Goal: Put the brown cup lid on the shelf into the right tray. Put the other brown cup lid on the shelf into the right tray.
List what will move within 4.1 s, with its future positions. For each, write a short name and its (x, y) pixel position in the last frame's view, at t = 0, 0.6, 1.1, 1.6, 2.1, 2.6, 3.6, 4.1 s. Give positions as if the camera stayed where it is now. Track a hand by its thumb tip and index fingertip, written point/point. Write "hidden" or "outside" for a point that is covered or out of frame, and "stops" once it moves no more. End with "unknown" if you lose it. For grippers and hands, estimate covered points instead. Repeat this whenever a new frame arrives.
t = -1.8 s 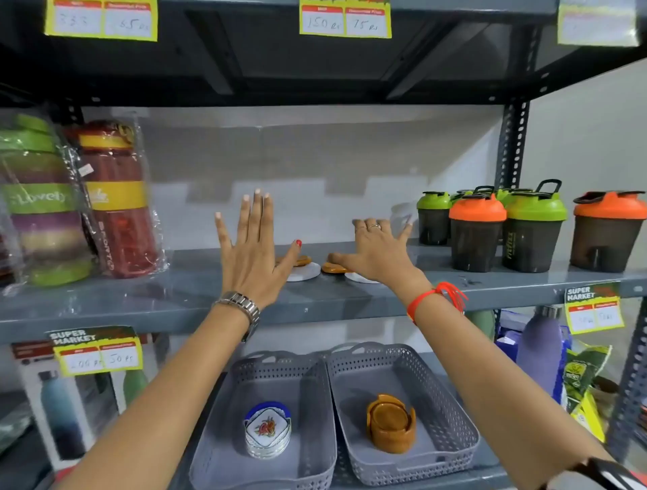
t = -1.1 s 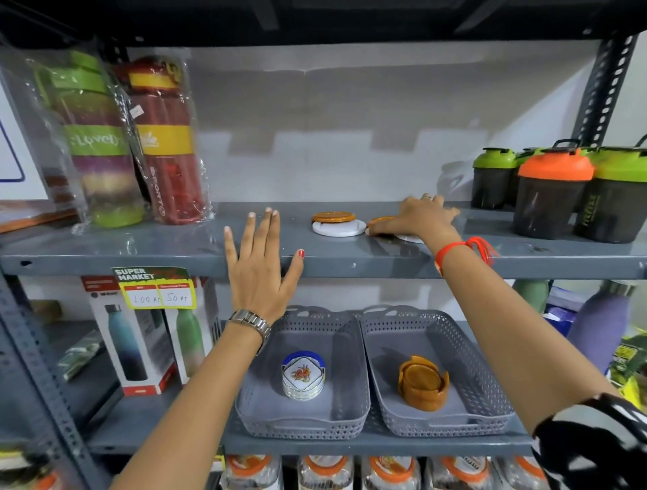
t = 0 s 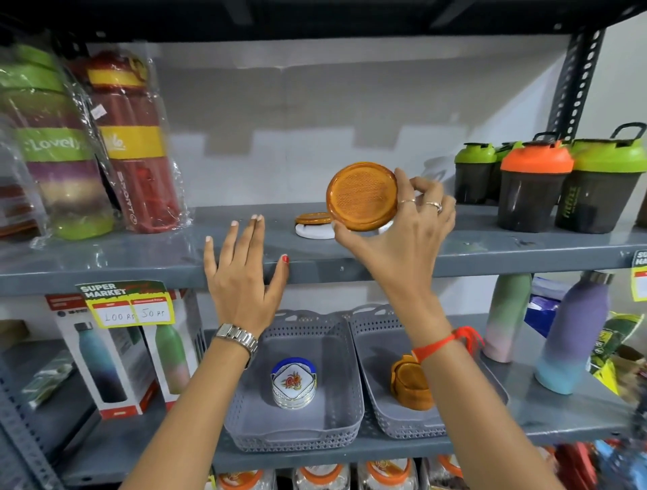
brown round cup lid: (362, 196) (368, 250) (412, 366) (411, 370) stops
brown round cup lid: (314, 218) (314, 218) (314, 218) (314, 218) (314, 218) (312, 219) (317, 169) (375, 139)
right hand: (335, 216)/(397, 175) (337, 278)/(402, 230) (393, 372)/(437, 368) (399, 376)/(429, 372) (405, 326)/(411, 325) (312, 205)/(342, 202) (301, 193)/(346, 163) (348, 182)/(433, 122)

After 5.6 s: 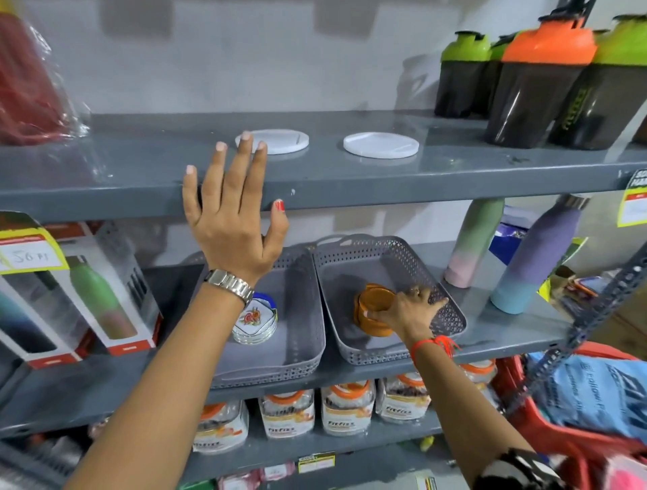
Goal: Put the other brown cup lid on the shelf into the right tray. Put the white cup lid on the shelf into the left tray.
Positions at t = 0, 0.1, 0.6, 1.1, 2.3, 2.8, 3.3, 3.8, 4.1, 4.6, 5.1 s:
white cup lid with floral print: (380, 144) (380, 144) (380, 144) (373, 141) outside outside (349, 26) (281, 301) (248, 323) (249, 325) (245, 317)
left hand: (275, 191)/(254, 138) (274, 191)/(253, 137) (273, 190)/(253, 137) (272, 193)/(250, 140) (235, 180)/(204, 132) (237, 180)/(204, 133) (235, 175)/(203, 132) (225, 194)/(209, 143) (227, 196)/(209, 146) (233, 198)/(206, 148) (231, 199)/(205, 147)
right hand: (366, 314)/(397, 304) (363, 321)/(395, 306) (410, 231)/(400, 224) (354, 150)/(412, 131) (257, 65)/outside outside (406, 83)/(280, 117) (305, 282)/(276, 303) (270, 314)/(264, 321) (267, 329)/(264, 331) (272, 327)/(275, 321)

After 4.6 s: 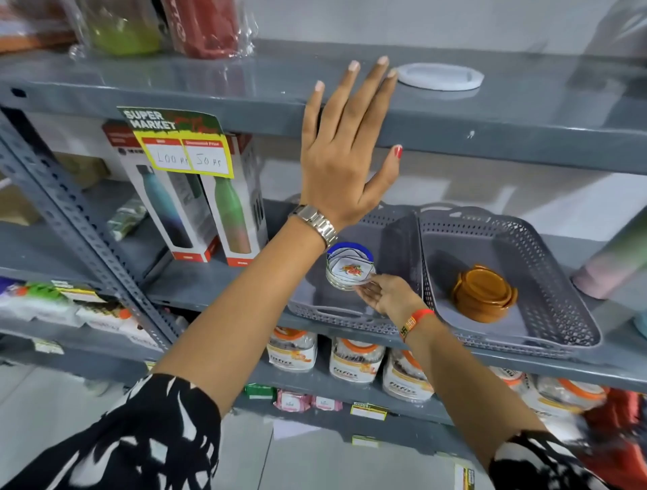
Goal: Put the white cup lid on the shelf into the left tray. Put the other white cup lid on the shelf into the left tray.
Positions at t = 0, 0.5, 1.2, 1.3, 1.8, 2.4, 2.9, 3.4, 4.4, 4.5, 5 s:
white cup lid with floral print: (439, 77) (439, 77) (439, 77) (439, 77) (436, 72) outside outside outside (380, 264) (371, 272) (354, 276)
left hand: (397, 133)/(382, 71) (395, 133)/(381, 70) (393, 135)/(382, 67) (394, 134)/(384, 66) (392, 139)/(385, 69) (393, 138)/(387, 68) (393, 140)/(387, 70) (394, 140)/(388, 68) (335, 215)/(352, 166) (327, 229)/(337, 184) (331, 223)/(332, 231)
right hand: (364, 280)/(362, 280) (367, 279)/(374, 274) (484, 152)/(462, 146) (514, 120)/(473, 130) (399, 71)/(445, 65) (428, 9)/outside unknown

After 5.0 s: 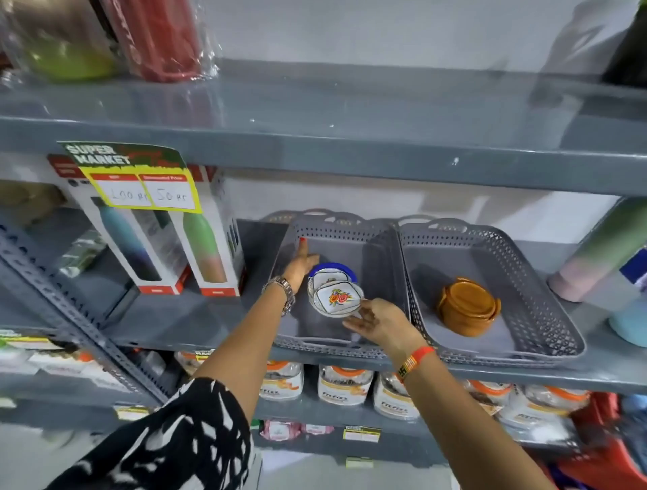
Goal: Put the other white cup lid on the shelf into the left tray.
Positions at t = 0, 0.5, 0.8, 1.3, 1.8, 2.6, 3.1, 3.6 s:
white cup lid with floral print: (338, 297) (336, 282) (333, 284) (342, 292) (340, 288) (339, 285) (322, 283) (322, 283)
left hand: (311, 246)/(312, 252) (301, 237)/(323, 264) (303, 237)/(327, 263) (306, 240)/(325, 262) (308, 241)/(327, 262) (299, 249)/(324, 265) (355, 230)/(347, 227) (470, 260)/(460, 284)
right hand: (360, 309)/(353, 307) (346, 295)/(349, 295) (344, 298)/(346, 295) (346, 310)/(353, 304) (343, 304)/(361, 300) (368, 267)/(351, 280) (437, 244)/(435, 247) (531, 284)/(498, 294)

